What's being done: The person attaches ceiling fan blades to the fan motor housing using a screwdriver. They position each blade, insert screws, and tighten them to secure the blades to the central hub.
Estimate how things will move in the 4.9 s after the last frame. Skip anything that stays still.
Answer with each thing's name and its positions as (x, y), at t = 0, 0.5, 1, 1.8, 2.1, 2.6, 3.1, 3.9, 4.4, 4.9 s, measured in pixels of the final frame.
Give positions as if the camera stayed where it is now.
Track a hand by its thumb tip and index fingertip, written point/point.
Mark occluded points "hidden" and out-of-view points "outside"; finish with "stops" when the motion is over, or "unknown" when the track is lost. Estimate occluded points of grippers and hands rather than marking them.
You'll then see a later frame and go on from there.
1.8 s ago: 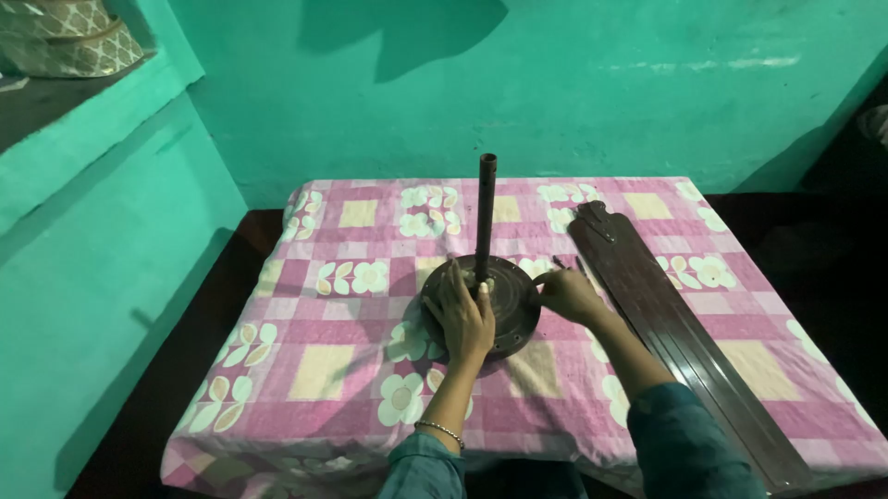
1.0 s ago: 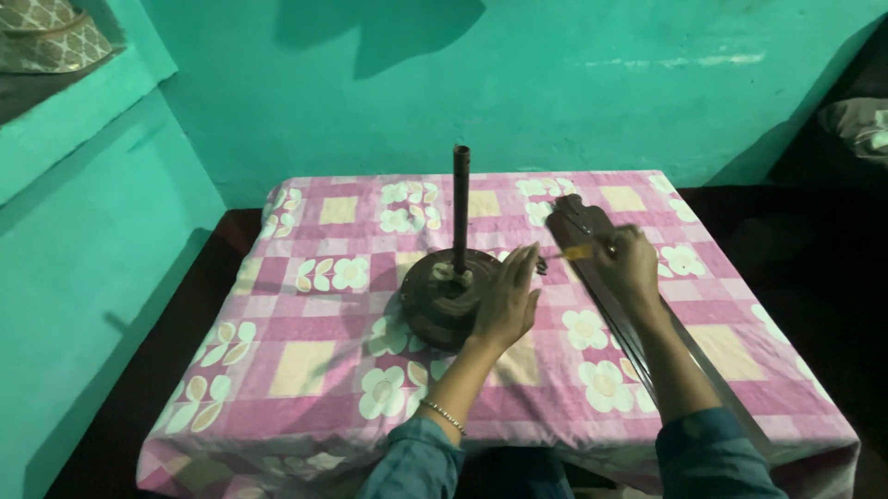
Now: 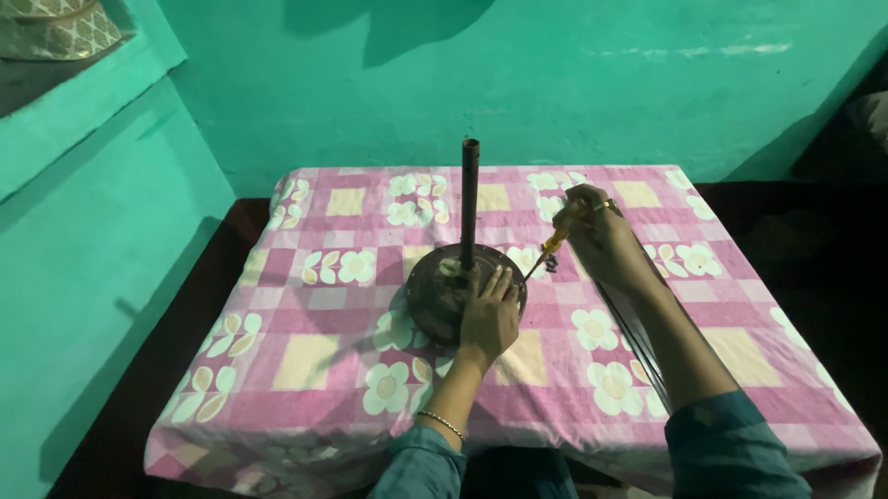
yellow-handled screwdriver: (552, 243) (549, 244) (544, 243) (541, 243) (541, 240) (538, 237) (541, 234) (539, 234) (535, 232) (527, 227)
right hand: (571, 223)/(571, 196) (565, 222)/(562, 196) (561, 221)/(557, 193) (552, 221)/(536, 194) (552, 230)/(534, 189) (538, 215)/(534, 178) (544, 211)/(547, 178) (541, 207)/(542, 182) (535, 194)/(540, 177) (529, 192)/(527, 177)

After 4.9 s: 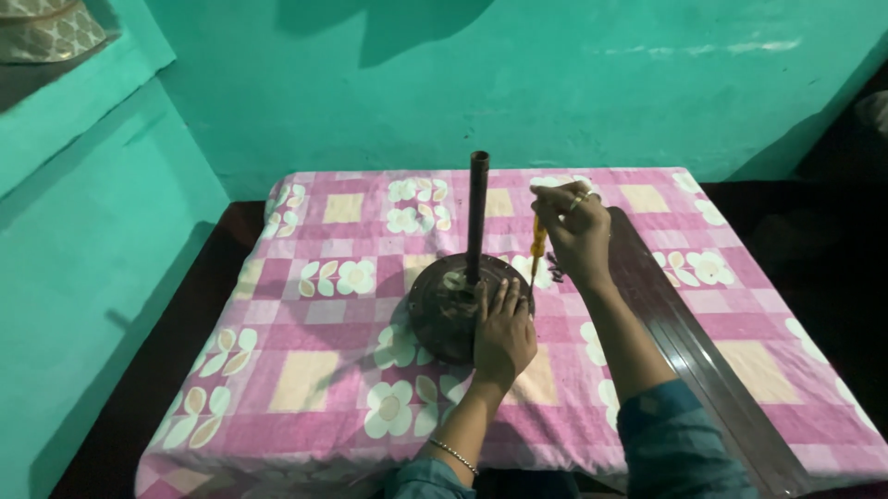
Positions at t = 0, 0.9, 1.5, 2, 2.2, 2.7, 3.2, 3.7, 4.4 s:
right hand: (540, 206)/(538, 190) (539, 213)/(541, 186) (544, 211)/(545, 186) (539, 214)/(542, 194) (540, 209)/(547, 189) (554, 203)/(563, 184) (547, 211)/(564, 187) (541, 200)/(539, 180) (550, 232)/(553, 193)

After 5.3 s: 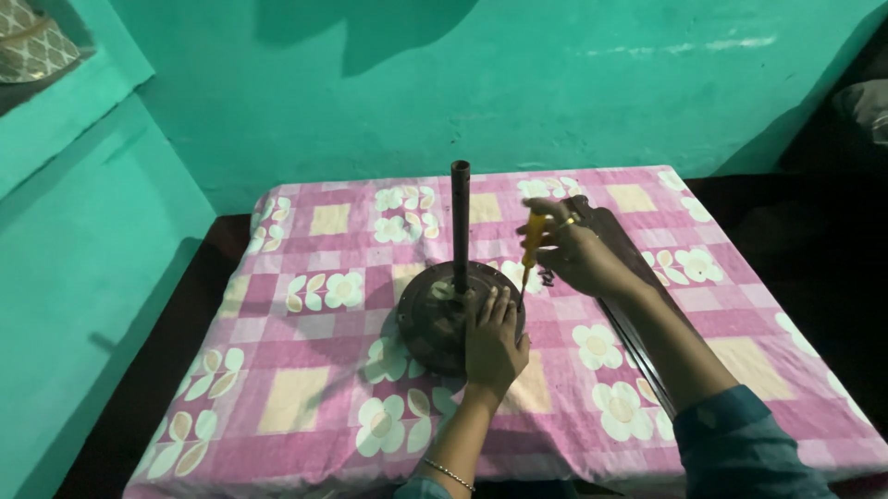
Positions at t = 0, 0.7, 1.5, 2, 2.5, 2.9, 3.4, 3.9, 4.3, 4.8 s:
yellow-handled screwdriver: (529, 255) (517, 251) (589, 314) (606, 340) stops
long brown fan blade: (649, 319) (649, 319) (649, 319) (649, 319) (649, 319) (649, 319) (654, 309) (680, 314) (686, 331) (627, 245)
small dark screw: (519, 308) hidden hidden hidden (519, 299) (543, 312) hidden hidden hidden hidden
left hand: (527, 335)/(513, 303) (523, 331)/(508, 298) (515, 335)/(504, 301) (469, 286)/(429, 270) (474, 298)/(440, 257) (486, 287)/(441, 254) (495, 280)/(453, 252) (499, 280)/(454, 252) (560, 335)/(515, 297) (543, 244)/(548, 239)
right hand: (536, 254)/(530, 204) (517, 238)/(510, 191) (571, 343)/(585, 329) (507, 254)/(507, 252) (513, 282)/(506, 284) (538, 289)/(536, 294) (556, 280)/(615, 220) (592, 291)/(633, 242) (622, 349)/(616, 265) (598, 316)/(594, 307)

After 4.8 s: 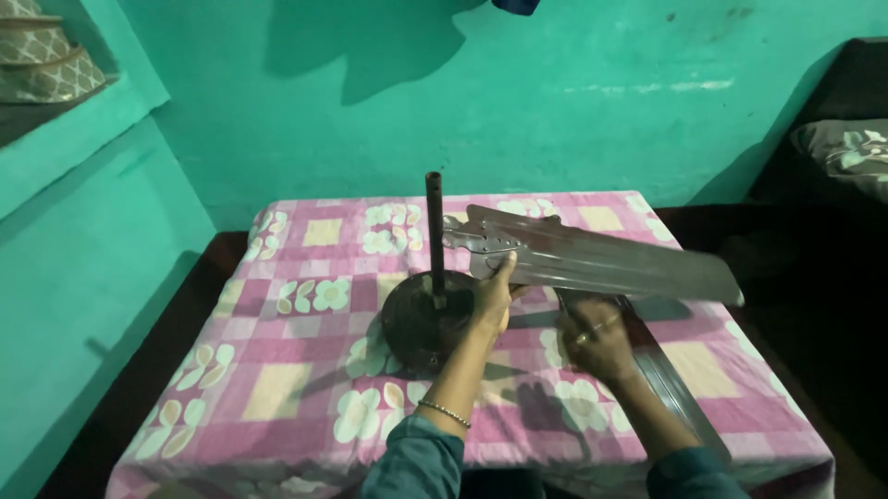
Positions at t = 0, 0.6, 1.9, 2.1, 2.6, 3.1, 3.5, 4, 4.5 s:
long brown fan blade: (590, 259) (619, 256) (633, 318) (635, 318) (638, 310) (645, 296) (639, 281) (636, 277) (636, 274)
left hand: (512, 255)/(518, 252) (521, 260)/(526, 253) (544, 331)/(546, 326) (540, 328)/(543, 324) (541, 316)/(544, 314) (542, 321)/(536, 310) (537, 309)/(542, 305) stops
right hand: (558, 318)/(554, 309) (503, 276)/(507, 264) (589, 308)/(586, 315) (583, 340)/(576, 356) (542, 297)/(537, 288) (506, 278)/(506, 271) (511, 272)/(515, 268) stops

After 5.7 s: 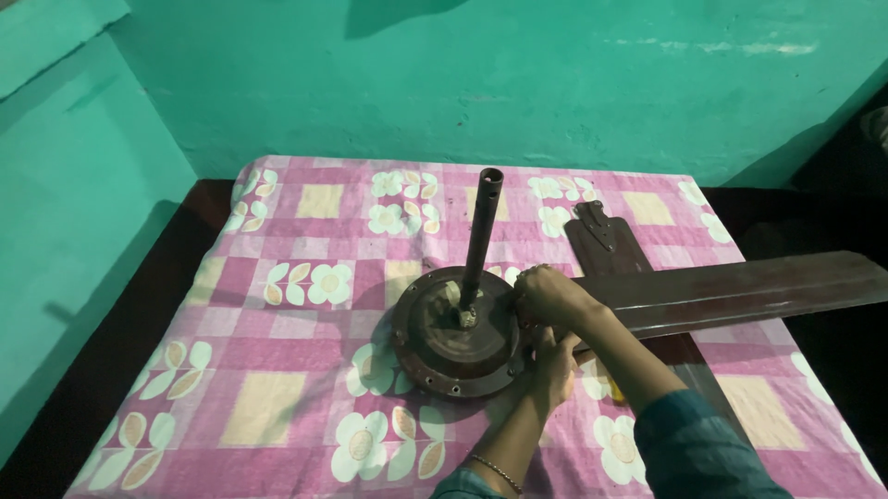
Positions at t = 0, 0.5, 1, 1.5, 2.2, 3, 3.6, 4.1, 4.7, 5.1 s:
yellow-handled screwdriver: (615, 387) (615, 387) (615, 387) (615, 387) (615, 387) (615, 387) (633, 370) (699, 325) (591, 277) (579, 273)
long brown fan blade: (708, 295) (709, 294) (713, 293) (707, 292) (706, 292) (690, 294) (662, 301) (665, 307) (680, 305) (684, 315)
left hand: (581, 330)/(567, 312) (578, 326)/(566, 310) (582, 328)/(570, 310) (578, 326)/(559, 308) (572, 327)/(562, 309) (574, 325)/(566, 315) (571, 321)/(567, 315) (574, 323)/(568, 319) (555, 350)/(555, 347) (548, 347)/(539, 335)
right hand: (523, 307)/(525, 301) (515, 301)/(527, 297) (515, 299)/(525, 295) (512, 298)/(523, 293) (514, 296)/(526, 291) (602, 321)/(609, 324) (632, 403)/(640, 366) (743, 330)/(759, 306) (621, 255)/(625, 222) (602, 247)/(610, 216)

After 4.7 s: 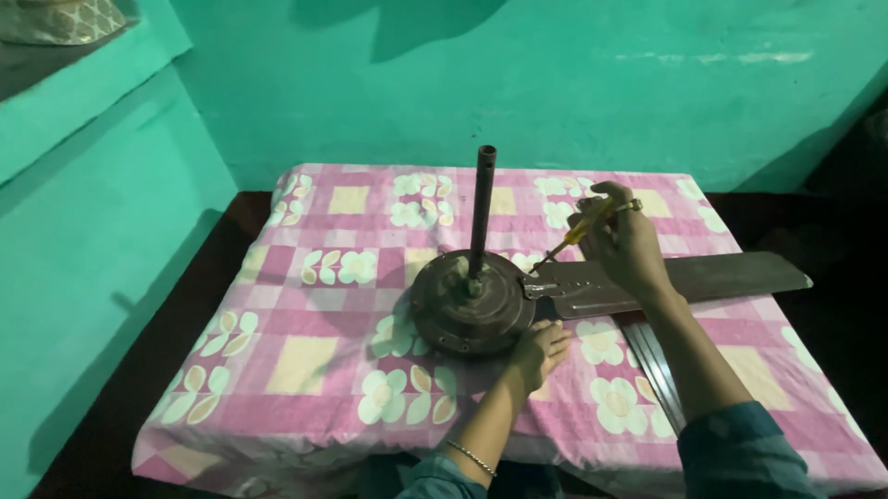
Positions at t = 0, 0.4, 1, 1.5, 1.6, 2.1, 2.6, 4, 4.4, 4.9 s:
yellow-handled screwdriver: (573, 236) (565, 235) (559, 235) (552, 233) (549, 233) (544, 225) (545, 223) (537, 217) stops
left hand: (557, 322)/(558, 322) (547, 311)/(539, 302) (530, 312)/(520, 289) (526, 309)/(519, 288) (521, 303)/(519, 283) (526, 237)/(535, 204) (508, 264)/(478, 239) (501, 271)/(476, 246) stops
right hand: (596, 216)/(598, 187) (582, 211)/(587, 185) (577, 216)/(577, 184) (563, 212)/(562, 176) (566, 205)/(552, 172) (548, 187)/(544, 158) (553, 183)/(546, 158) (531, 176)/(538, 147) (533, 177)/(542, 156) (538, 175)/(528, 155)

